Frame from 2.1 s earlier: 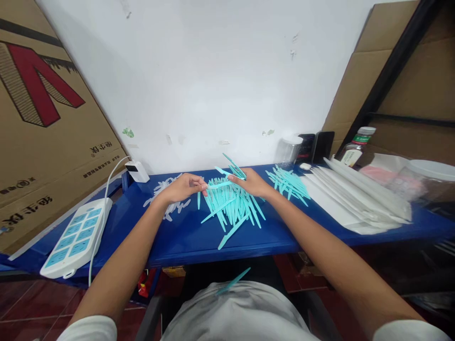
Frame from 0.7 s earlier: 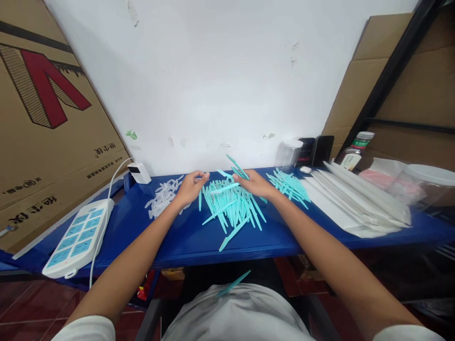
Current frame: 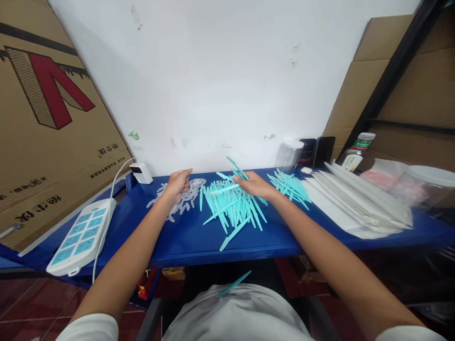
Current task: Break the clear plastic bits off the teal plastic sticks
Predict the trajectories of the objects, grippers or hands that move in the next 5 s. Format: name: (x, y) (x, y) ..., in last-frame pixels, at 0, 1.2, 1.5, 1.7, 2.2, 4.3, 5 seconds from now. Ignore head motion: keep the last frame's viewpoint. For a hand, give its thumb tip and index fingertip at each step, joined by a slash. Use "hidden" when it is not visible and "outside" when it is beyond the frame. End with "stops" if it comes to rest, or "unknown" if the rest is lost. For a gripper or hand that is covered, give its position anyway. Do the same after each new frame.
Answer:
bunch of teal plastic sticks: (239, 172) (236, 179) (234, 187) (233, 188) (233, 189) hidden (233, 187)
left hand: (194, 171)/(185, 178) (206, 180)/(203, 182) (209, 177)/(210, 179) (209, 177)/(209, 178) (212, 180)/(213, 181) (217, 185)/(217, 188) (217, 186)/(219, 187)
right hand: (234, 177)/(243, 185) (233, 179)/(238, 191) (231, 187)/(241, 197) (231, 189)/(242, 197) (230, 192)/(245, 195) unknown

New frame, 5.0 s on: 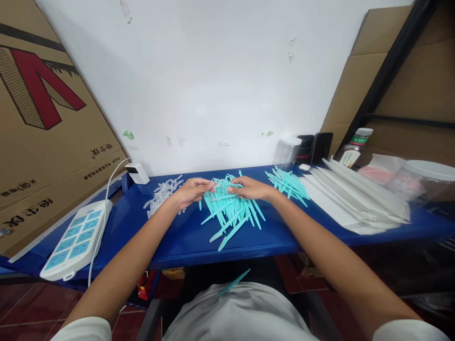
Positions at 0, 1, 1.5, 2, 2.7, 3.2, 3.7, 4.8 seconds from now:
bunch of teal plastic sticks: (231, 186) (231, 186) (230, 186) (231, 186) (236, 177) (235, 178) (235, 178) (232, 187)
left hand: (215, 185)/(216, 186) (218, 182)/(217, 190) (222, 184)/(219, 192) (222, 182)/(221, 190) (187, 212)/(187, 204) (190, 208)/(181, 206) unknown
right hand: (227, 193)/(236, 193) (227, 193)/(237, 194) (226, 196)/(230, 195) (224, 194)/(229, 191) (230, 180)/(232, 181) (229, 182)/(232, 176) (229, 182)/(233, 175) (226, 193)/(227, 196)

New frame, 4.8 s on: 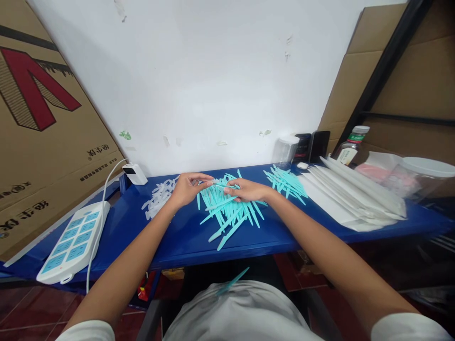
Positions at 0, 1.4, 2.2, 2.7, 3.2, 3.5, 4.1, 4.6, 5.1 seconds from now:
left hand: (214, 183)/(213, 180) (220, 189)/(219, 187) (209, 176)/(209, 174) (187, 201)/(183, 197) (197, 190)/(193, 190) (211, 180)/(209, 180) (218, 191)/(216, 189) (219, 193)/(219, 192) (223, 195)/(222, 194)
right hand: (224, 193)/(225, 196) (225, 204)/(222, 200) (225, 200)/(225, 195) (227, 197)/(228, 192) (226, 199)/(227, 194) (224, 202)/(227, 200) (227, 208)/(223, 198) (229, 211)/(222, 201) (228, 212)/(225, 202)

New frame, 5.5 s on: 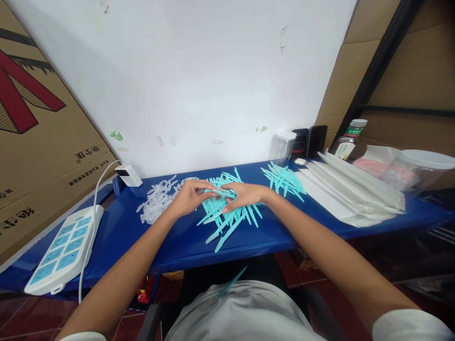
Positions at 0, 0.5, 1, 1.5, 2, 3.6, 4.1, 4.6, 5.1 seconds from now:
bunch of teal plastic sticks: (225, 193) (224, 193) (223, 192) (225, 188) (227, 183) (228, 183) (230, 178) (275, 171) (275, 174)
left hand: (220, 194)/(222, 193) (222, 196)/(224, 196) (221, 195)/(224, 185) (219, 188)/(213, 181) (218, 183)/(215, 181) (199, 175)/(198, 178) unknown
right hand: (224, 215)/(220, 202) (224, 216)/(219, 203) (223, 216)/(219, 201) (221, 210)/(219, 197) (221, 204)/(218, 191) (222, 201)/(218, 192) (222, 188)/(221, 182) (273, 174)/(277, 171) (277, 177)/(279, 172)

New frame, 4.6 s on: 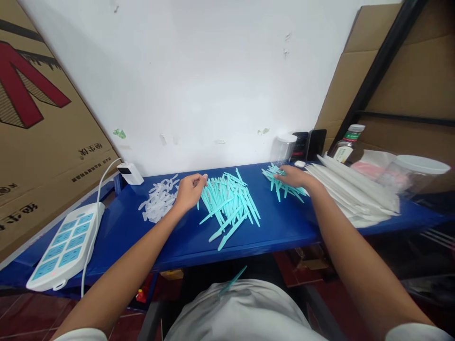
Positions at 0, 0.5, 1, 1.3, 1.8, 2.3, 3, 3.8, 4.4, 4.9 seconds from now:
teal plastic stick: hidden hidden hidden hidden hidden hidden hidden hidden (280, 177) (275, 205)
teal plastic stick: hidden hidden (293, 207) (293, 207) (293, 207) (298, 189) (289, 165) hidden hidden hidden
left hand: (207, 176)/(206, 187) (211, 180)/(208, 191) (212, 181)/(209, 193) (213, 184)/(210, 194) stops
right hand: (274, 175)/(278, 173) (278, 178)/(280, 174) (290, 170)/(292, 172) (291, 196)/(299, 198) (300, 189)/(302, 194) (296, 188)/(297, 192) (286, 175)/(291, 177) (283, 183)/(294, 185) (274, 181)/(283, 183) (268, 214)/(268, 221)

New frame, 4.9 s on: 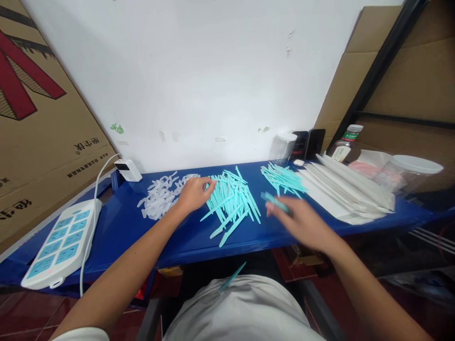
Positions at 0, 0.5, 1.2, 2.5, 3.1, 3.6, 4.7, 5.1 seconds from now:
teal plastic stick: (233, 276) (222, 278) (243, 159) (237, 169) (233, 174) (263, 163) hidden hidden
teal plastic stick: (275, 202) (236, 271) (247, 156) (245, 165) (237, 172) (260, 160) hidden hidden
left hand: (215, 182)/(208, 193) (211, 178)/(205, 189) (195, 169)/(195, 183) (196, 179)/(189, 185) (209, 178)/(206, 179) (204, 173)/(200, 175) (213, 179)/(211, 180) (214, 182)/(210, 179)
right hand: (269, 210)/(268, 218) (236, 276)/(240, 282) (242, 165)/(240, 173) (239, 169)/(240, 178) (232, 177)/(231, 186) (259, 164)/(261, 167) (235, 172)/(235, 175) (234, 173)/(236, 176)

